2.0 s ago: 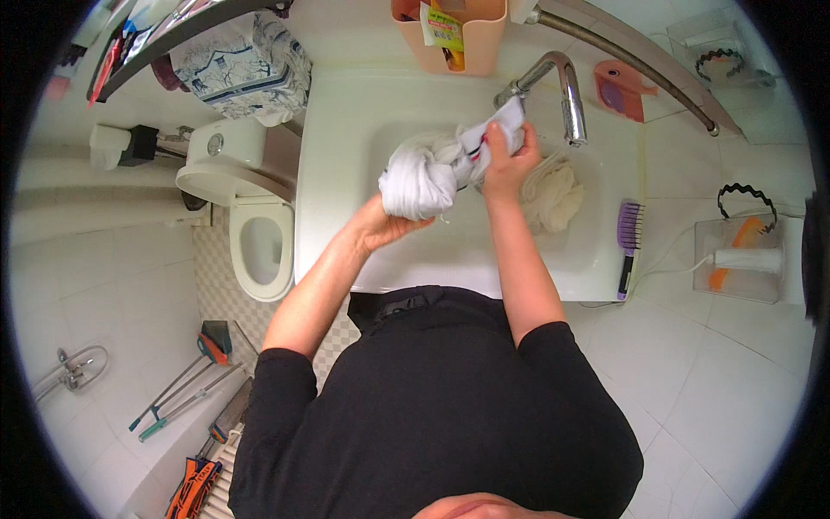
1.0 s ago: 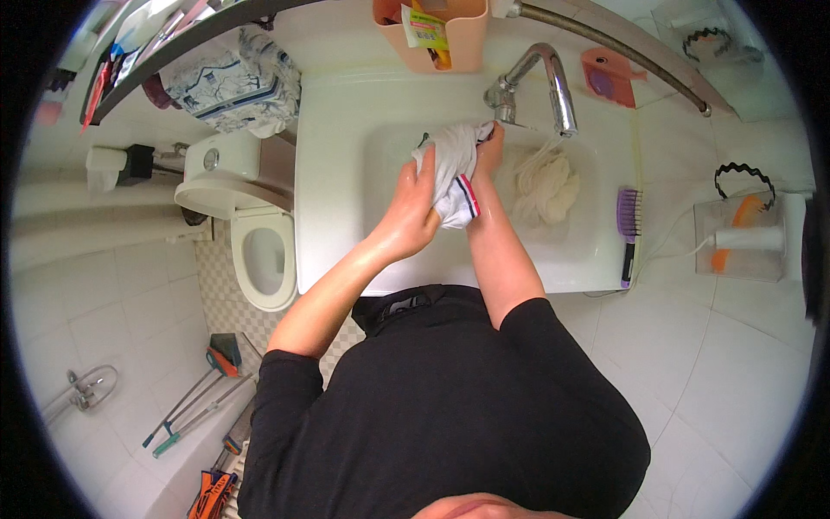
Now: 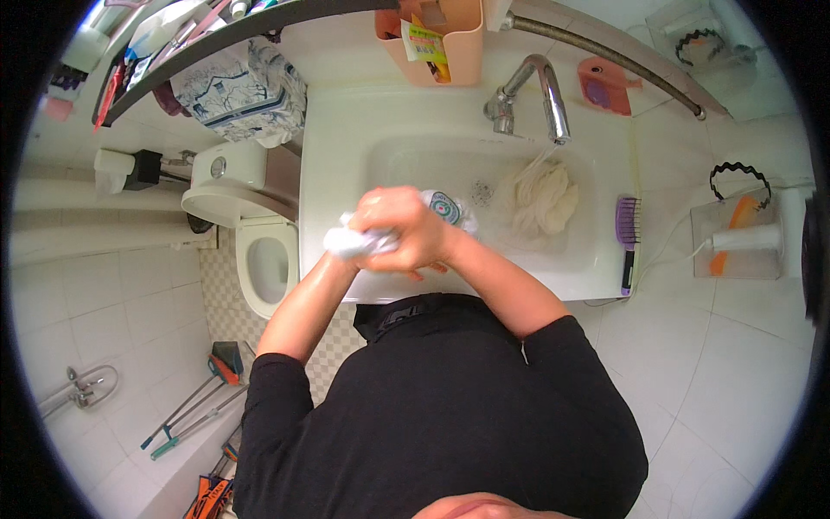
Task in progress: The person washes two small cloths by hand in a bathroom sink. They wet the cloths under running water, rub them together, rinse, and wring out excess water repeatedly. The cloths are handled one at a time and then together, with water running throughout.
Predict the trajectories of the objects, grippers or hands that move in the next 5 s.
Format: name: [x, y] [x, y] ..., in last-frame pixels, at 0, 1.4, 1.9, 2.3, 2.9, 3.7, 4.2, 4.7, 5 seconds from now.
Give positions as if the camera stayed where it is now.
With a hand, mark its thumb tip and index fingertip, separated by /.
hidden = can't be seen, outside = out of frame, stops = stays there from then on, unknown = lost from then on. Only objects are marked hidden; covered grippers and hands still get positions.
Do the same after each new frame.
white garment with striped trim: [389, 231] [401, 218] [374, 202] [410, 211] [444, 199] [450, 207] [446, 195] [444, 183] [430, 169]
left hand: [389, 187]/[438, 221] [404, 196]/[409, 194] [354, 178]/[393, 194] [437, 203]/[464, 201] [460, 177]/[448, 162] [459, 171]/[485, 188] [474, 184]/[463, 167] [466, 173]/[459, 160] [421, 123]/[448, 135]
right hand: [367, 255]/[356, 233] [447, 141]/[427, 146] [519, 139]/[513, 146] [485, 150]/[455, 145] [452, 136]/[464, 126] [487, 145]/[460, 101] [440, 134]/[450, 114] [431, 141]/[430, 106] [445, 177]/[460, 124]

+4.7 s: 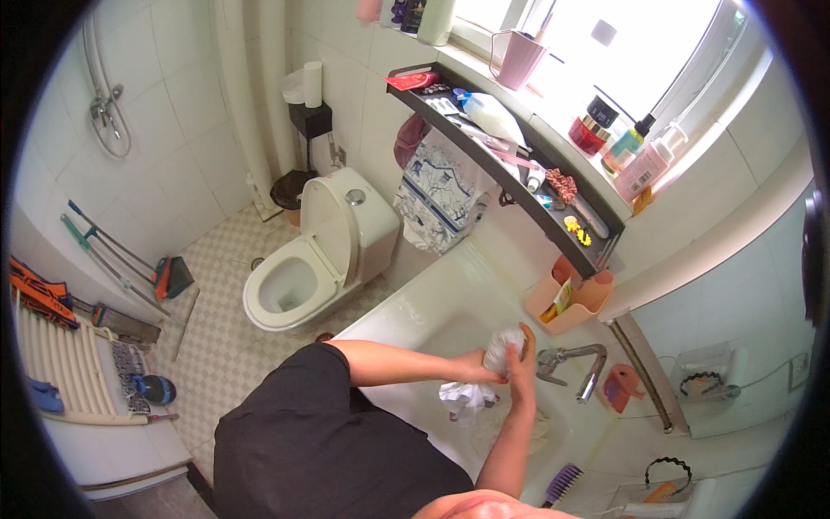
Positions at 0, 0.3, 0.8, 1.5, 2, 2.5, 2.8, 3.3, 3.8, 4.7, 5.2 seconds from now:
white garment with striped trim: [486, 374] [492, 360] [484, 363] [497, 362] [512, 371] [496, 426] [490, 439] [494, 374] [474, 266] [450, 271] [450, 271]
cream cloth: [529, 433] [529, 433] [529, 433] [529, 433] [529, 433] [529, 433] [529, 433] [529, 433] [522, 429] [523, 420] [551, 421]
left hand: [504, 379]/[502, 369] [512, 331]/[517, 350] [509, 336]/[511, 356] [497, 335]/[499, 346] [521, 380]/[527, 356] [494, 420]/[511, 406] [484, 433]/[504, 421] [489, 394]/[495, 376] [474, 276]/[480, 250] [468, 395]/[480, 373] [481, 375]/[491, 370]
right hand: [509, 345]/[525, 326] [497, 371]/[534, 351] [460, 387]/[478, 378] [496, 373]/[508, 375] [532, 367]/[521, 355] [507, 403]/[508, 402] [502, 391]/[499, 386] [497, 381]/[482, 369] [511, 439]/[520, 439] [512, 441]/[525, 431] [558, 450]/[586, 447]

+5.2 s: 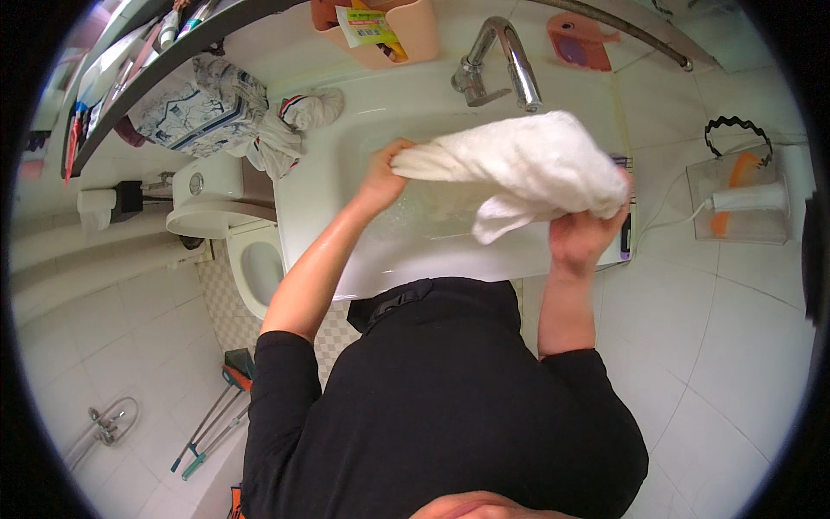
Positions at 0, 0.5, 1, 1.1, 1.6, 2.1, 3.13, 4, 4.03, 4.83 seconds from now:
cream cloth: [525, 166] [467, 159] [449, 179] [450, 178] [452, 172] [439, 182] [444, 190] [443, 172] [439, 178] [441, 184]
left hand: [418, 169]/[421, 153] [387, 141]/[388, 130] [421, 224]/[426, 179] [425, 221]/[431, 177] [433, 204]/[431, 163] [391, 184]/[393, 176] [392, 235]/[391, 224] [248, 115]/[246, 88] [287, 126]/[280, 112] [415, 189]/[410, 181]
right hand: [569, 195]/[604, 166] [568, 165]/[577, 139] [456, 202]/[457, 169] [449, 203]/[449, 173] [447, 191]/[450, 160] [503, 190]/[503, 183] [474, 225]/[482, 216] [627, 215]/[660, 203] [595, 204]/[624, 191] [464, 196]/[472, 178]

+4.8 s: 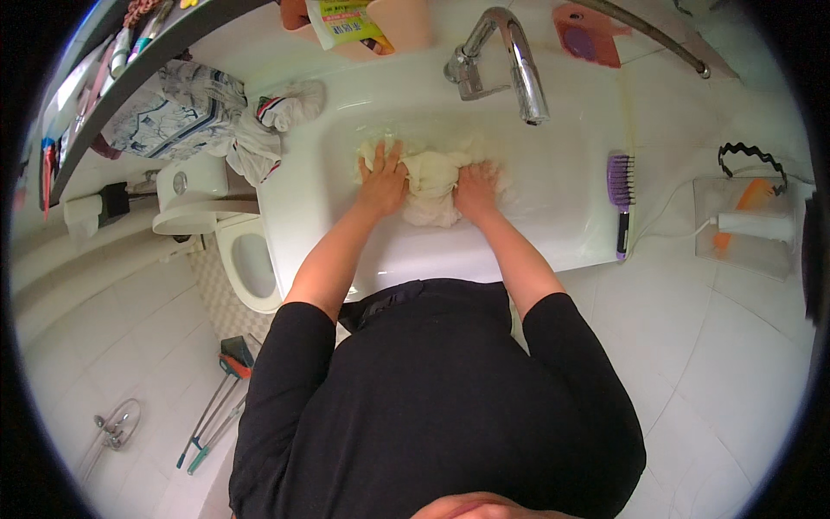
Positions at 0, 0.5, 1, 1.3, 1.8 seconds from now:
cream cloth: [432, 179] [444, 184] [445, 222] [484, 232] [439, 158]
left hand: [404, 182]/[399, 173] [385, 169]/[380, 164] [475, 237]/[418, 117] [465, 217]/[393, 154] [325, 141]/[338, 118]
right hand: [455, 187]/[464, 169] [504, 170]/[512, 167] [460, 200]/[465, 192] outside/[417, 496] [621, 179]/[596, 165]

